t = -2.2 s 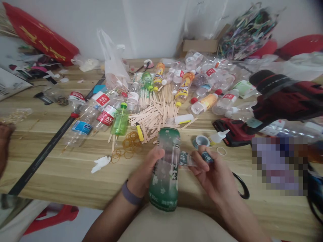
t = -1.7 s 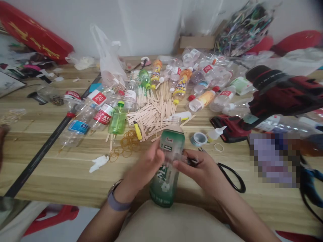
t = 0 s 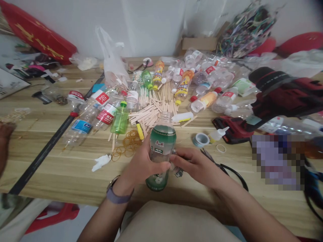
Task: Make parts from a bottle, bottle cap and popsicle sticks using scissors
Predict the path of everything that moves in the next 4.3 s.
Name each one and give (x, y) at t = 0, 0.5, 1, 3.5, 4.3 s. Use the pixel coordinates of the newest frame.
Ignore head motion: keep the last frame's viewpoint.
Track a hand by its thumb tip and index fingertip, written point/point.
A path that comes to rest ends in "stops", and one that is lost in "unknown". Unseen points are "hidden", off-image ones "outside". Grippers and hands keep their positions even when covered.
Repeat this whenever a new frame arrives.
clear plastic tea bottle: (160, 156) (160, 153) (155, 144) (139, 141) (124, 131)
green plastic bottle label: (161, 159) (161, 156) (159, 148) (174, 158) (161, 177)
left hand: (172, 163)/(165, 142) (168, 157)/(160, 142) (158, 130)/(153, 133) (144, 123)/(130, 116) (102, 114)/(112, 108)
right hand: (169, 156)/(179, 168) (173, 157)/(184, 173) (166, 165)/(171, 178) (187, 162)/(195, 179) (153, 168)/(154, 167)

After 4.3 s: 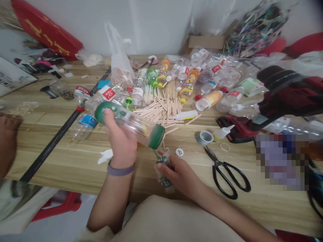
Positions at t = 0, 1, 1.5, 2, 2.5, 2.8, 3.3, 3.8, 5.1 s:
clear plastic tea bottle: (130, 125) (150, 140) (166, 157) (160, 170) (162, 163) (164, 157) (165, 153) (163, 152) hidden
green plastic bottle label: (165, 171) (239, 230) outside hidden hidden hidden hidden hidden hidden
black scissors: (224, 170) (224, 170) (224, 170) (224, 170) (224, 170) (224, 170) (224, 170) (227, 175) (212, 175)
left hand: (110, 107)/(119, 102) (147, 112)/(151, 117) (175, 140)/(167, 140) (173, 162)/(165, 140) (175, 152)/(172, 137) (171, 144)/(168, 129) (174, 142)/(164, 125) (165, 133)/(163, 129) unknown

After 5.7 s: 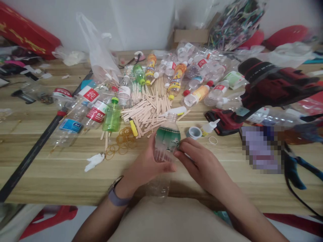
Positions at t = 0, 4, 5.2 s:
clear plastic tea bottle: (163, 157) (142, 158) (152, 157)
black scissors: hidden (190, 159) (186, 149)
left hand: (178, 163)/(165, 133) (134, 135)/(148, 137) (144, 132)/(163, 136)
right hand: (175, 150)/(182, 161) (195, 171)/(187, 167) (185, 138)/(182, 141)

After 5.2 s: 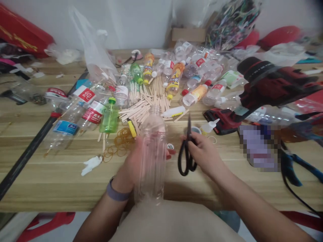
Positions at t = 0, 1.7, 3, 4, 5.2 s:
clear plastic tea bottle: (152, 160) (155, 155) (157, 150) (154, 149) (145, 160)
black scissors: (187, 151) (203, 170) (191, 146) (179, 140) (210, 157)
left hand: (144, 134)/(164, 138) (153, 139)/(156, 134) (163, 145)/(155, 134) (160, 142)/(152, 132) (135, 136)/(150, 136)
right hand: (185, 139)/(182, 142) (191, 153)/(190, 156) (178, 146)/(196, 168) (168, 143)/(185, 164) (202, 163)/(195, 162)

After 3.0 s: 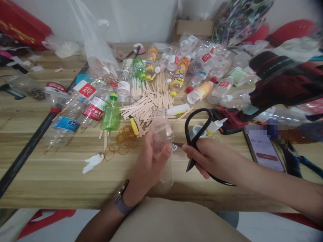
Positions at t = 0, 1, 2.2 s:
clear plastic tea bottle: (160, 149) (158, 148) (149, 160)
black scissors: (196, 145) (184, 139) (216, 157)
left hand: (167, 144)/(158, 133) (165, 142)/(155, 131) (140, 136)/(154, 134)
right hand: (183, 145)/(201, 169) (172, 143)/(190, 164) (207, 163)/(199, 161)

